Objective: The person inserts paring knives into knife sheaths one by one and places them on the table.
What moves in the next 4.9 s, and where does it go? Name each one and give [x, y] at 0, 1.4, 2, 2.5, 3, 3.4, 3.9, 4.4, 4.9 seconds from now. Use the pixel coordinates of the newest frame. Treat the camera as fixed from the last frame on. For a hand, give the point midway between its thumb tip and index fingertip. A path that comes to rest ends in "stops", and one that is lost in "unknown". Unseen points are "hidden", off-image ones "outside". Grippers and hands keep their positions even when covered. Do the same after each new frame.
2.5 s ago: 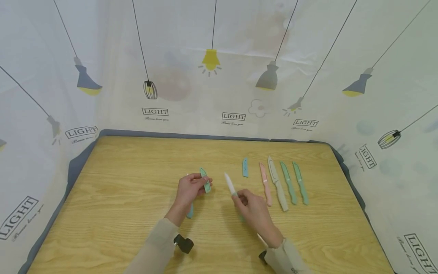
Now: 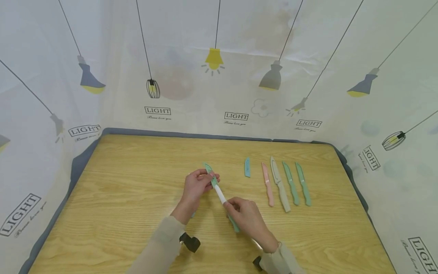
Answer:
green-handled paring knife: [225, 203] [224, 200] [224, 202] [224, 202] [224, 202] [226, 200] [248, 189] [260, 187] [260, 186]
green knife sheath: [211, 175] [215, 178] [218, 179] [216, 180] [217, 181] [218, 182] [244, 176] [257, 174] [257, 173]
left hand: [214, 170] [218, 174] [220, 175] [219, 175] [220, 177] [221, 177] [212, 174] [201, 172] [201, 173]
right hand: [224, 201] [222, 196] [222, 194] [223, 198] [222, 197] [225, 197] [246, 189] [258, 190] [259, 190]

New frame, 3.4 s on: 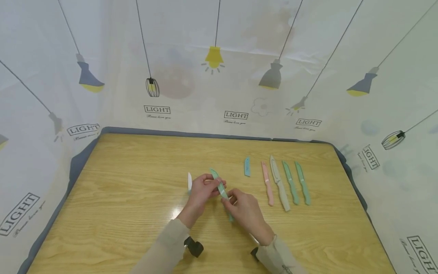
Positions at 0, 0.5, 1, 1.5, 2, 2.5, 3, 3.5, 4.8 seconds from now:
green-handled paring knife: [226, 199] [248, 189] [259, 186] stops
green knife sheath: [218, 181] [243, 175] [257, 173] stops
blue knife sheath: [247, 167] [247, 167] [247, 167] [247, 167] [247, 167] [247, 167] [247, 167] [247, 166] [232, 158]
left hand: [220, 176] [212, 173] [200, 171] [201, 172] [204, 172] [220, 168] [238, 164] [244, 162] [232, 157]
right hand: [225, 196] [246, 189] [258, 189] [259, 189] [259, 186] [270, 179] [275, 182] [276, 184] [266, 182]

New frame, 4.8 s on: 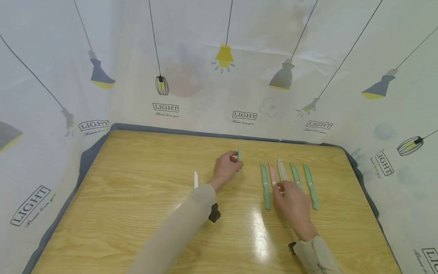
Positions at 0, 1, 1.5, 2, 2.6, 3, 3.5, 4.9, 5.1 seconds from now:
blue-handled paring knife: [196, 186] [196, 186] [196, 186] [193, 196] [196, 193] [200, 194] [213, 192] [233, 204] [232, 206]
blue knife sheath: [240, 158] [191, 166] [176, 173] [167, 175] [166, 177] [168, 176] [176, 175] [207, 175] [210, 174]
left hand: [239, 157] [196, 162] [180, 167] [172, 170] [171, 170] [173, 170] [181, 170] [211, 170] [214, 169]
right hand: [273, 184] [240, 184] [215, 187] [201, 192] [202, 192] [205, 192] [214, 187] [229, 198] [228, 199]

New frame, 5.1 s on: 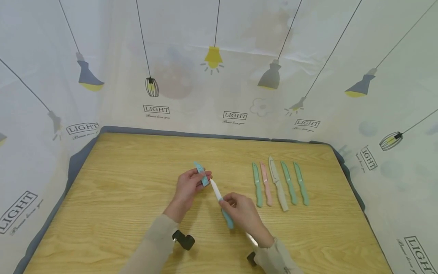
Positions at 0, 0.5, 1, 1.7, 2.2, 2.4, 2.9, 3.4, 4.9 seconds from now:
blue-handled paring knife: [221, 202] [220, 203] [219, 202] [220, 201] [220, 199] [220, 198] [221, 196] [220, 194] [234, 190]
blue knife sheath: [202, 174] [203, 173] [206, 172] [211, 174] [213, 175] [214, 175] [213, 173] [213, 173] [229, 173]
left hand: [206, 169] [208, 168] [211, 168] [215, 171] [217, 172] [218, 172] [217, 169] [218, 170] [211, 171]
right hand: [221, 198] [219, 200] [219, 199] [220, 197] [219, 194] [220, 193] [220, 197] [219, 194] [232, 190]

